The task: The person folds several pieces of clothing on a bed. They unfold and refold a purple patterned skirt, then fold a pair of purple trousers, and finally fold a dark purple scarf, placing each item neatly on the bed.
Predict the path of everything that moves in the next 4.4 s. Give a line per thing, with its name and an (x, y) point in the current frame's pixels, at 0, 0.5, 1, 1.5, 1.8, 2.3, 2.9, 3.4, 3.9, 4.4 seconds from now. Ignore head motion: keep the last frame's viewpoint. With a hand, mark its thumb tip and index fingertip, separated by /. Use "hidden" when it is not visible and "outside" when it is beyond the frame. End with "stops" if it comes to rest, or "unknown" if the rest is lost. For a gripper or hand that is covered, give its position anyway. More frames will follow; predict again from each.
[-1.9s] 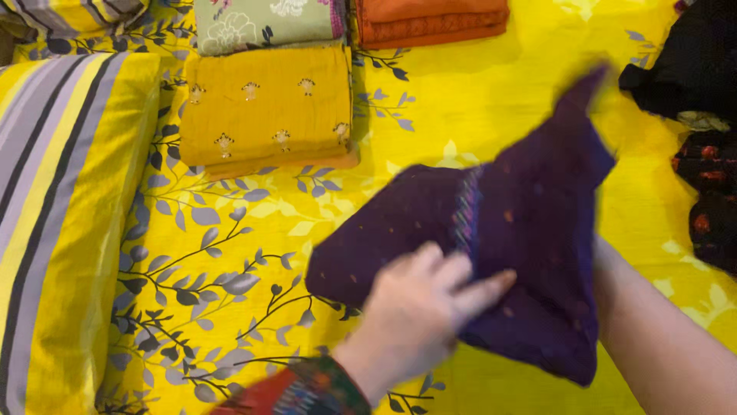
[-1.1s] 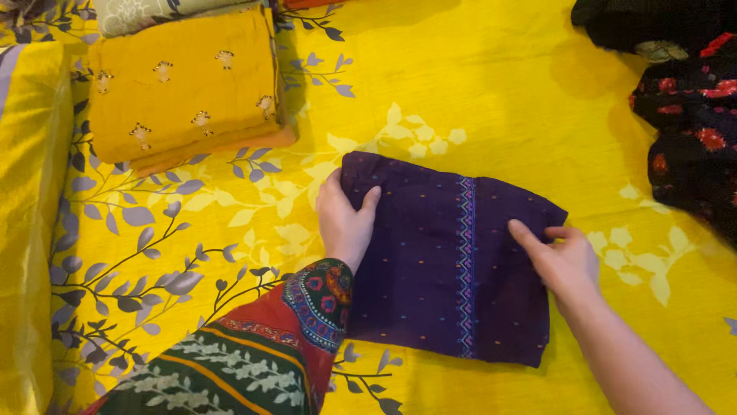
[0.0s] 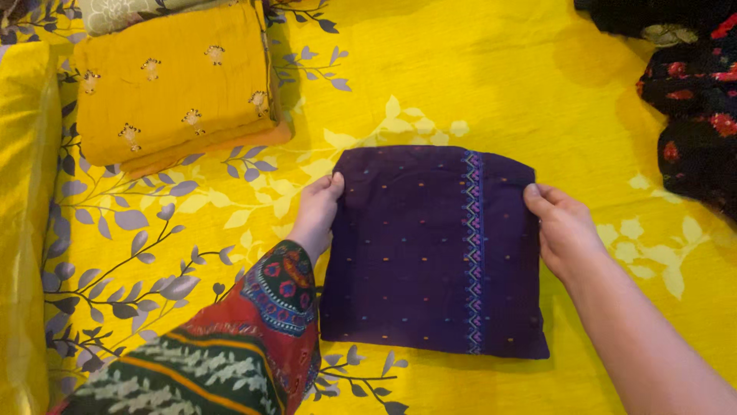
purple garment with embroidered stripe: (433, 251) (436, 209) (435, 241) (420, 257) (400, 155) (380, 40) (386, 63) (349, 63) stops
left hand: (338, 169)/(353, 172) (350, 197)/(325, 193) (337, 251)/(328, 244) (354, 208)/(354, 210) (303, 126)/(318, 138) (301, 37)/(302, 47) (324, 88)/(294, 100) (346, 129)/(300, 63) unknown
right hand: (527, 188)/(521, 184) (523, 242)/(536, 243) (519, 283)/(531, 279) (490, 235)/(489, 237) (487, 132)/(474, 139) outside/(453, 16) (464, 93)/(485, 85) (521, 118)/(559, 58) unknown

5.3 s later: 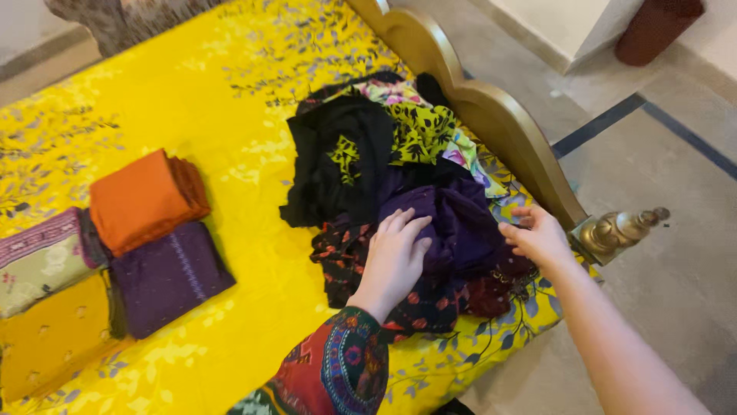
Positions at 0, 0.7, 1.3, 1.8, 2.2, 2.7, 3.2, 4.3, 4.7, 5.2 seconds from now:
purple dotted trousers: (451, 228) (429, 232) (416, 173) (380, 225) (339, 268) (478, 317) (524, 395) hidden hidden hidden
left hand: (426, 243)/(426, 218) (423, 240)/(415, 219) (392, 201)/(371, 183) (208, 27)/(244, 20) outside unknown
right hand: (500, 227)/(510, 213) (429, 245)/(429, 244) (454, 106)/(419, 90) unknown

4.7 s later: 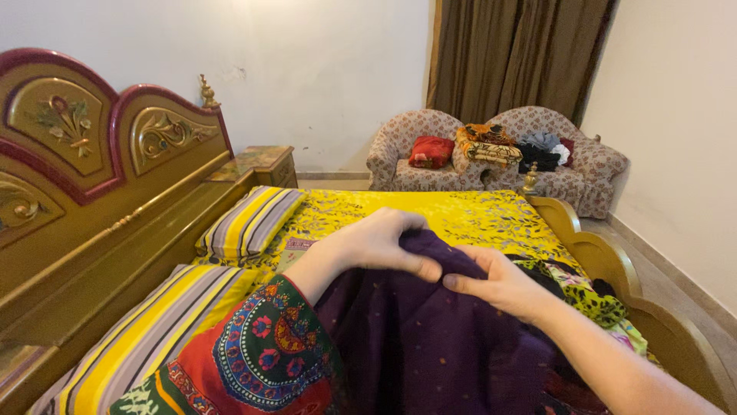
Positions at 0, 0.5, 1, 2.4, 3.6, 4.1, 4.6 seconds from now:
purple dotted trousers: (426, 334) (409, 373) outside outside outside (365, 379) (293, 367)
left hand: (430, 273)/(424, 246) (391, 293)/(401, 273) (325, 334)/(338, 322) (260, 412)/(289, 359) (351, 343)/(348, 301) (280, 236)/(271, 224) (144, 151)/(159, 131)
right hand: (445, 285)/(432, 263) (482, 318)/(465, 330) (397, 376)/(375, 361) outside/(276, 390) (527, 359)/(513, 326) (489, 275)/(496, 265) (445, 203)/(450, 184)

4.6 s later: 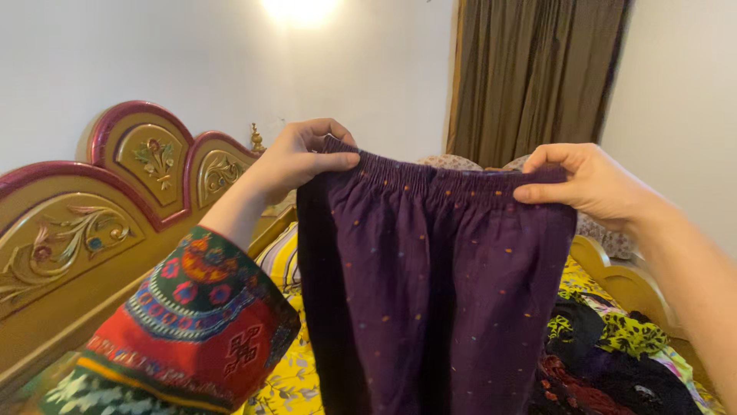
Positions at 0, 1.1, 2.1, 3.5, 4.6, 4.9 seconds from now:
purple dotted trousers: (428, 300) (514, 319) (558, 312) (480, 282) (400, 267) (359, 249)
left hand: (352, 158)/(352, 148) (513, 177)/(508, 185) (530, 232)/(522, 189) (389, 279)/(389, 266) (296, 264)/(298, 265) (258, 227)/(263, 224)
right hand: (521, 193)/(523, 181) (538, 196)/(532, 183) (540, 248)/(535, 214) (600, 152)/(615, 141) (476, 192)/(467, 193) (414, 179)/(404, 186)

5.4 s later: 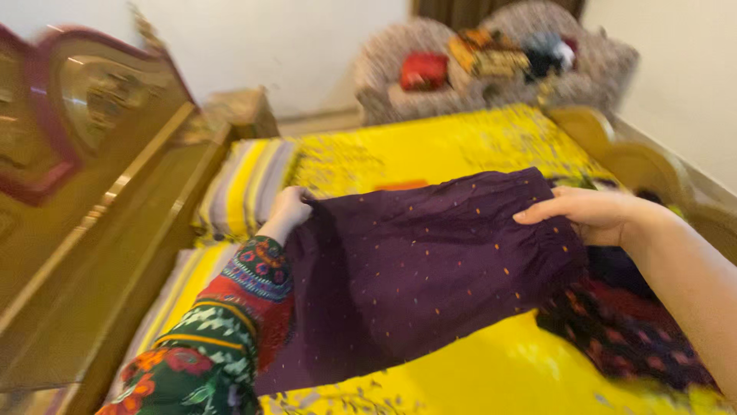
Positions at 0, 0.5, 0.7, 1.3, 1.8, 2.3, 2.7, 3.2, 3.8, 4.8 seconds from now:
purple dotted trousers: (403, 271) (477, 337) (476, 334) (455, 338) (455, 338) (454, 345) (455, 349) (455, 358) (460, 357) (484, 346)
left hand: (308, 209)/(312, 199) (405, 289)/(408, 275) (416, 296)/(418, 284) (441, 326)/(438, 310) (426, 368)/(423, 325) (429, 368)/(421, 320) (432, 364)/(422, 324) (431, 367)/(424, 322) (499, 352)/(491, 324) (514, 372)/(502, 345)
right hand: (521, 219)/(503, 220) (591, 308)/(593, 294) (598, 315)/(602, 303) (517, 317)/(520, 308) (484, 318)/(487, 299) (485, 311)/(485, 305) (495, 351)/(488, 341) (494, 356)/(485, 349) (565, 362)/(546, 338) (587, 348)/(593, 338)

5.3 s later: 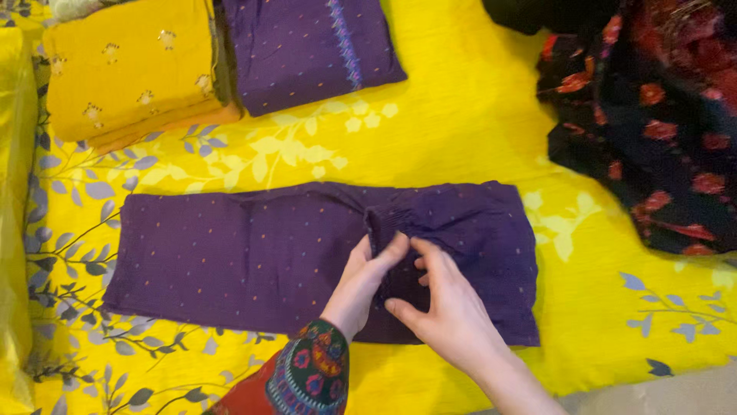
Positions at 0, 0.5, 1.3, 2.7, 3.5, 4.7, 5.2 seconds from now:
purple dotted trousers: (334, 259) (327, 262) (316, 262) (367, 258) (375, 274) (395, 264) (408, 272)
left hand: (401, 239)/(405, 240) (373, 246)/(357, 222) (398, 246)/(379, 206) (173, 243)/(145, 238) (341, 269)/(320, 235) (295, 250)/(261, 222) (314, 253)/(287, 218)
right hand: (394, 305)/(417, 240) (440, 263)/(457, 203) (450, 262)/(452, 216) (307, 261)/(296, 229) (371, 269)/(388, 209) (348, 274)/(363, 230) (361, 268)/(377, 241)

